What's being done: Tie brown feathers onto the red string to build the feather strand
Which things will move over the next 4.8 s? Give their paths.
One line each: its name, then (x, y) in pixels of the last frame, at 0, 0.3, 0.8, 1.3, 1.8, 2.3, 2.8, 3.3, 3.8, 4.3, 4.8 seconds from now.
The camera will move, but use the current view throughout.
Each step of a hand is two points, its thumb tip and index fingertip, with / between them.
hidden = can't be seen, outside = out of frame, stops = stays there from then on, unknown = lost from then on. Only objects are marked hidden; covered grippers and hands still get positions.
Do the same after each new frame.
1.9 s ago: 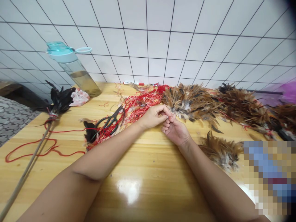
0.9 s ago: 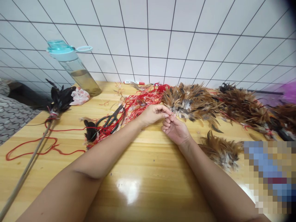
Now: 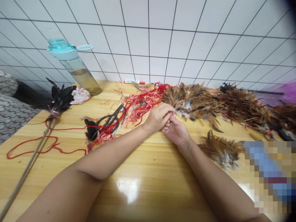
small brown feather tuft: (173, 113) (173, 113) (173, 113) (172, 114) (168, 112) (168, 116) (168, 117) (169, 117) stops
left hand: (170, 113)/(175, 114) (168, 112)/(172, 113) (169, 114)/(171, 114) (169, 116)/(170, 116) (168, 112)/(167, 111) (168, 116)/(168, 116) (167, 117)/(167, 117) (168, 119)/(168, 119) (166, 115)/(167, 115) (164, 116)/(165, 115) (166, 117)/(167, 115)
right hand: (170, 113)/(171, 120) (168, 114)/(171, 120) (169, 113)/(170, 120) (168, 115)/(169, 121) (167, 114)/(168, 119) (169, 117)/(168, 115) (170, 118)/(168, 119) (170, 118)/(168, 122) (171, 118)/(170, 121) (174, 119)/(173, 121) (175, 119)/(174, 122)

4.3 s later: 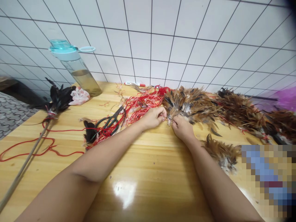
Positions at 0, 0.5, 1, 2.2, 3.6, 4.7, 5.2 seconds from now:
small brown feather tuft: (169, 120) (170, 120) (173, 119) (234, 164) hidden hidden hidden
left hand: (164, 118)/(165, 118) (166, 120)/(167, 118) (173, 118)/(172, 116) (165, 121)/(167, 119) (213, 163)/(208, 164) (161, 116)/(163, 113) (166, 113)/(168, 111)
right hand: (174, 122)/(172, 124) (175, 122)/(174, 125) (173, 117)/(177, 124) (240, 169)/(247, 173) unknown

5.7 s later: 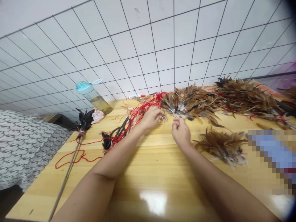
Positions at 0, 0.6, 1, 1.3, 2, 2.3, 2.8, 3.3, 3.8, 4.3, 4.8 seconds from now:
small bunch of brown and dark feathers: (164, 117) (165, 118) (165, 123) (168, 125) (174, 116) (174, 118) (171, 120) (171, 115) (171, 115) (169, 116) (174, 113)
left hand: (161, 116)/(164, 116) (163, 119)/(166, 120) (163, 122)/(165, 122) (166, 125)/(167, 125) (165, 117)/(169, 115) (165, 119)/(167, 119) (168, 123)/(168, 124) (159, 113)/(161, 111) (168, 121)/(169, 122) (167, 119)/(167, 120) (163, 118)/(161, 119)
right hand: (175, 123)/(174, 121) (170, 122)/(171, 121) (167, 127)/(168, 122) (169, 128)/(168, 128) (176, 118)/(173, 121) (176, 119)/(173, 121) (173, 122)/(170, 124) (173, 120)/(172, 125) (170, 122)/(169, 126) (169, 122)/(169, 127) (173, 119)/(172, 123)

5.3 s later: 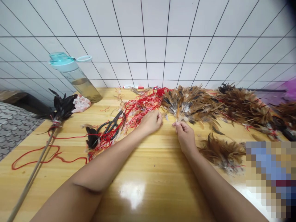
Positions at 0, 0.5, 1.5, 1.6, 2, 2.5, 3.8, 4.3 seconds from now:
small bunch of brown and dark feathers: (178, 117) (174, 116) (169, 117) (168, 118) (168, 118) (168, 117) (168, 119) (173, 115)
left hand: (161, 118)/(160, 120) (174, 123)/(170, 123) (174, 124)/(169, 125) (172, 121)/(168, 122) (171, 119)/(167, 121) (172, 120)/(168, 122) (172, 128)/(169, 126) (165, 117)/(165, 117)
right hand: (176, 122)/(172, 126) (174, 123)/(172, 128) (169, 127)/(167, 130) (169, 126)/(167, 128) (170, 125)/(168, 127) (171, 125)/(170, 127) (168, 129)/(167, 132) (172, 124)/(173, 129)

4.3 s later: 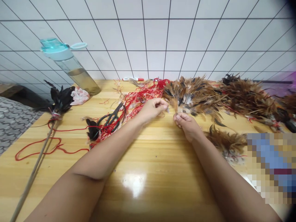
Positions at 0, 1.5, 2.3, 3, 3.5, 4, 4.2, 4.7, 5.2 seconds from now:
small bunch of brown and dark feathers: (175, 106) (180, 107) (177, 108) (181, 108) (180, 107) (178, 109) (178, 109) (178, 109) (182, 107)
left hand: (167, 108)/(167, 109) (176, 115)/(174, 116) (175, 115)/(172, 117) (165, 108)/(167, 107) (164, 110)/(166, 112) (175, 115)/(172, 116) (175, 115)/(173, 116) (174, 115)/(173, 118) (160, 103)/(162, 102)

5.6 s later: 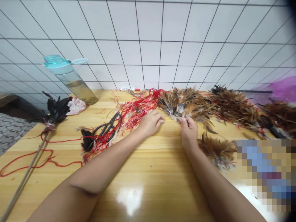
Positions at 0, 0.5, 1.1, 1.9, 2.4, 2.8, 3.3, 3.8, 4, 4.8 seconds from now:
small bunch of brown and dark feathers: (182, 113) (188, 113) (176, 116) (171, 117) (174, 115) (172, 117) (172, 117) (172, 119) (165, 116) (167, 117)
left hand: (162, 120)/(163, 121) (174, 117)/(172, 118) (168, 122)/(163, 122) (170, 125)/(166, 124) (168, 119)/(164, 122) (172, 123)/(166, 123) (171, 125)/(167, 124) (169, 127)/(165, 128) (168, 121)/(164, 123) (169, 123)/(164, 125)
right hand: (182, 118)/(180, 123) (187, 118)/(183, 121) (175, 122)/(173, 126) (170, 125)/(169, 128) (173, 122)/(175, 127) (170, 124)/(172, 129) (169, 126)/(170, 130) (170, 128)/(168, 131) (168, 127)/(165, 127) (166, 127)/(165, 127)

